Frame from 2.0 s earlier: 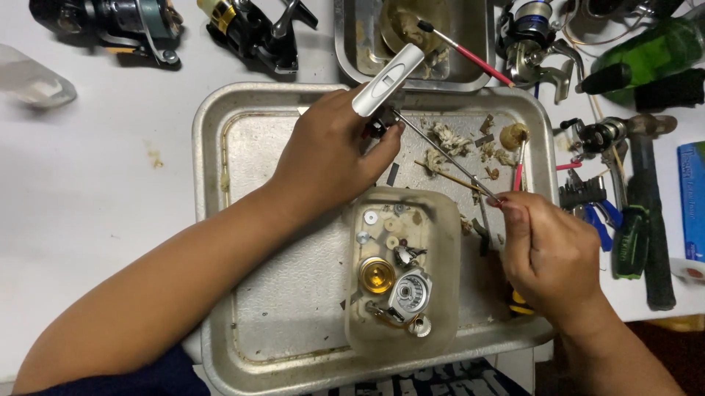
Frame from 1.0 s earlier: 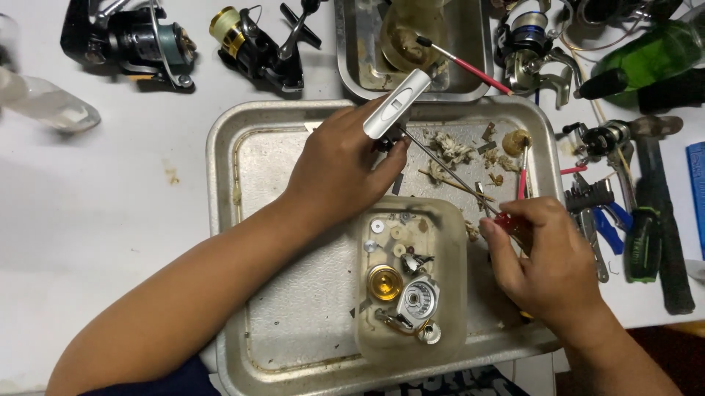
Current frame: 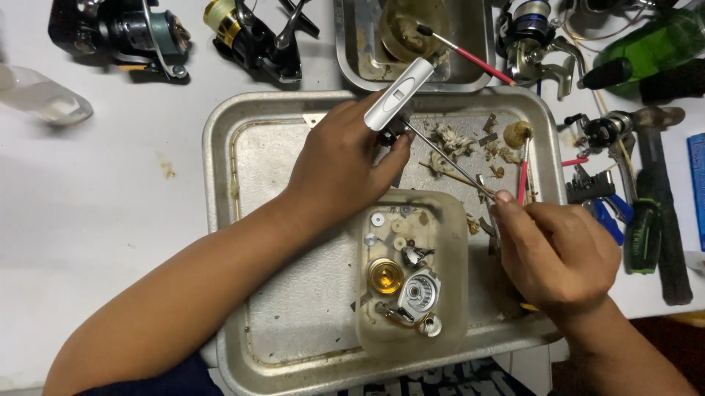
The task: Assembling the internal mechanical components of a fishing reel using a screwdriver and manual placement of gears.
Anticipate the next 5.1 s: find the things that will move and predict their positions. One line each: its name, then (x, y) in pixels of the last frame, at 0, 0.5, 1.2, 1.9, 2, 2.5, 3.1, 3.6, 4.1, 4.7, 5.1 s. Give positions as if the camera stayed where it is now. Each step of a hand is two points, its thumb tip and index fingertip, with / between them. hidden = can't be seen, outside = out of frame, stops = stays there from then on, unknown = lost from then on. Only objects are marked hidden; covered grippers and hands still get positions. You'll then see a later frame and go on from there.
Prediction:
silver fishing reel body: (394, 112) (385, 107) (392, 117) (400, 119) (401, 122) (372, 89) (372, 87) (369, 91) (372, 90) (382, 95) (402, 128)
screwdriver with clear and red handle: (493, 198) (484, 196) (484, 196) (477, 194) (482, 201) (517, 178) (482, 214) (467, 205) (470, 207) (519, 180) (538, 151)
left hand: (407, 138)/(406, 100) (402, 135)/(390, 126) (405, 139)/(407, 89) (410, 140)/(414, 95) (406, 137)/(415, 96) (399, 114)/(398, 76) (381, 98)/(371, 94) (381, 98)/(369, 100) (380, 99)/(368, 100) (386, 101)/(390, 75) (403, 135)/(416, 114)
right hand: (502, 199)/(502, 197) (487, 209)/(490, 199) (484, 207)/(485, 201) (491, 209)/(471, 189) (491, 212)/(472, 183) (529, 202)/(520, 180) (491, 207)/(480, 214) (480, 193)/(466, 205) (479, 195)/(472, 210) (542, 177)/(527, 172) (569, 140)/(546, 147)

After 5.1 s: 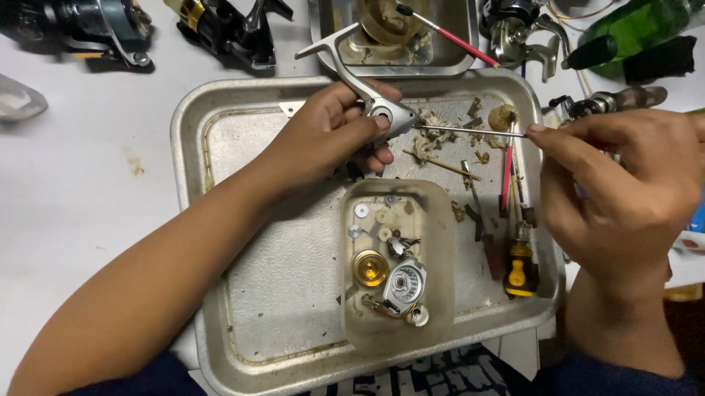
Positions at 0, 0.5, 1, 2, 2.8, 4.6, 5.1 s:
silver fishing reel body: (386, 114) (384, 116) (387, 119) (384, 118) (383, 117) (376, 109) (368, 102)
screwdriver with clear and red handle: (527, 135) (503, 142) (493, 143) (492, 145) (495, 150) (647, 72) (604, 82)
left hand: (386, 122)/(400, 100) (379, 118)/(399, 104) (383, 120)/(403, 107) (394, 149)/(399, 103) (390, 150)/(395, 92) (386, 140)/(389, 82) (379, 134)/(381, 78)
right hand: (558, 123)/(535, 131) (534, 147)/(512, 136) (524, 143)/(499, 137) (528, 139)/(496, 139) (527, 140)/(497, 147) (647, 99)/(646, 72) unknown

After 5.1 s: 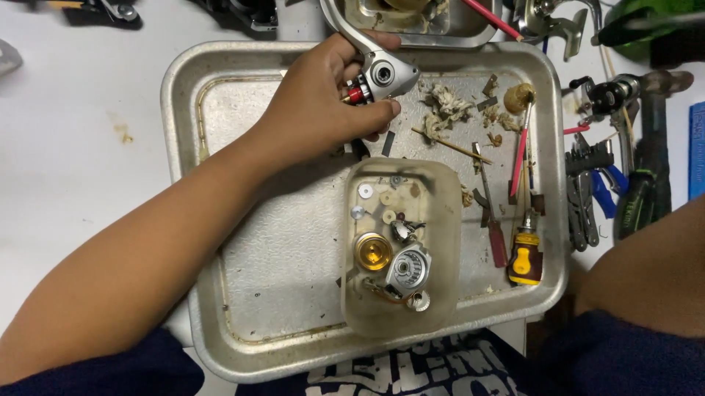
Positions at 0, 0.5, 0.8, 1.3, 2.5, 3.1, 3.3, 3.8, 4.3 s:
screwdriver with clear and red handle: (639, 61) (582, 72) (580, 66) (554, 69) (538, 82) (501, 100) (487, 109) (485, 105) (519, 96)
left hand: (392, 108)/(398, 46) (391, 116)/(395, 53) (390, 119)/(397, 55) stops

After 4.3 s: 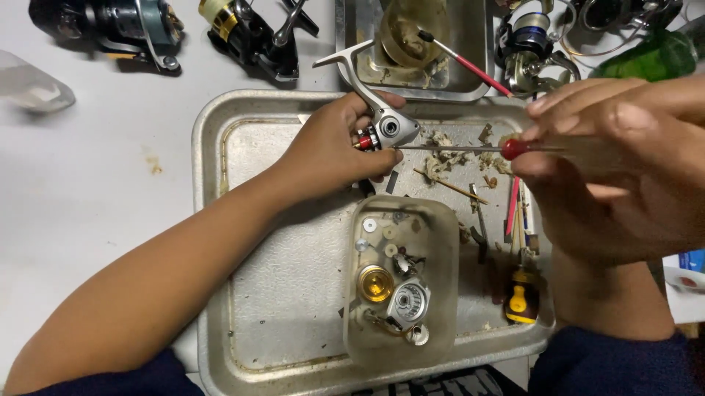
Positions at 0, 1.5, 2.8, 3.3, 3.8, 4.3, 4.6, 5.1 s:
silver fishing reel body: (389, 125) (389, 125) (384, 121) (385, 123) (383, 123) (383, 121) (383, 118) (366, 94)
screwdriver with clear and red handle: (504, 148) (503, 130) (477, 171) (477, 162) (484, 174) (479, 158) (475, 152) (497, 177)
left hand: (396, 160)/(404, 106) (395, 163)/(402, 105) (389, 156)/(395, 108) (389, 155)/(396, 109) (387, 157)/(395, 110) (387, 154)/(394, 106) (390, 148)/(395, 101) (383, 102)/(381, 86)
right hand: (525, 144)/(627, 114) (593, 122)/(624, 69) (481, 186)/(513, 179) (524, 167)/(547, 156) (498, 175)/(539, 172) (543, 174)/(563, 140) (539, 150)/(532, 135) (518, 215)/(510, 181)

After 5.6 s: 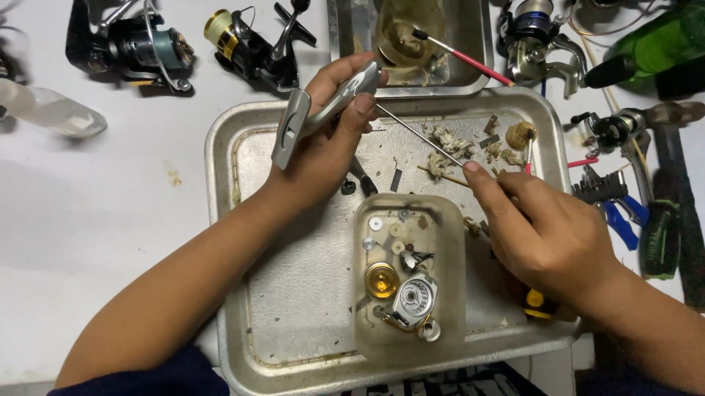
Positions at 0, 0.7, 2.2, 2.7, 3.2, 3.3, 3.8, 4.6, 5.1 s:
silver fishing reel body: (350, 92) (359, 101) (376, 135) (374, 133) (371, 136) (374, 135) (346, 103) (385, 108) (381, 104)
screwdriver with clear and red handle: (468, 168) (476, 187) (464, 202) (458, 187) (455, 194) (457, 194) (473, 178) (631, 175) (481, 191)
left hand: (370, 100)/(372, 59) (374, 110)/(381, 67) (387, 147)/(401, 101) (387, 139)/(398, 99) (385, 143)/(401, 100) (387, 143)/(402, 101) (371, 104)/(371, 104) (376, 106)/(382, 101) (375, 108)/(381, 92)
right hand: (494, 194)/(472, 166) (482, 191)/(455, 167) (470, 210)/(461, 193) (467, 201)/(460, 186) (464, 209)/(459, 190) (465, 210)/(461, 190) (492, 198)/(479, 176) (688, 177)/(671, 156) (492, 185)/(524, 149)

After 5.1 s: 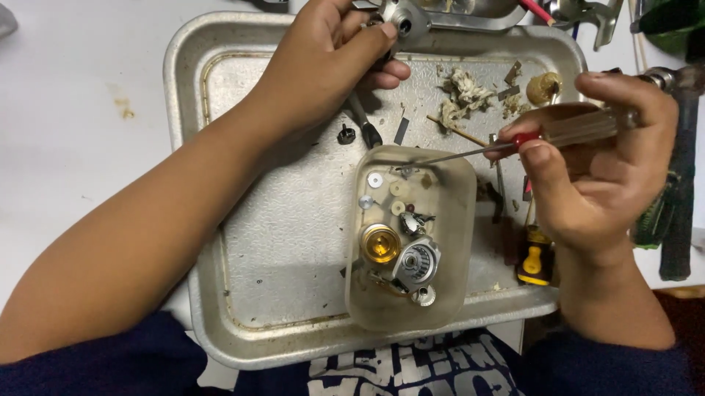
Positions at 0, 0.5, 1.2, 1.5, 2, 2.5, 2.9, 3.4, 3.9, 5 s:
silver fishing reel body: (402, 22) (406, 19) (429, 44) (424, 37) (420, 34) (422, 34) (424, 31) (426, 38) (426, 71) (418, 137)
screwdriver with clear and red handle: (518, 143) (512, 141) (581, 128) (577, 129) (483, 175) (468, 173) (567, 152) (615, 112) (615, 99) (594, 79)
left hand: (395, 26)/(401, 6) (392, 31)/(405, 8) (417, 92)/(411, 11) (405, 71)/(406, 5) (401, 66)/(422, 19) (405, 61)/(415, 52) (400, 65)/outside (389, 65)/(406, 7) (390, 59)/(422, 48) (418, 108)/(401, 133)
right hand: (532, 137)/(584, 92) (530, 138)/(577, 90) (619, 120)/(675, 59) (609, 121)/(667, 58) (507, 176)/(544, 120) (488, 173)/(519, 118) (602, 164)/(649, 103) (640, 139)/outside (644, 121)/outside (623, 84)/(691, 18)

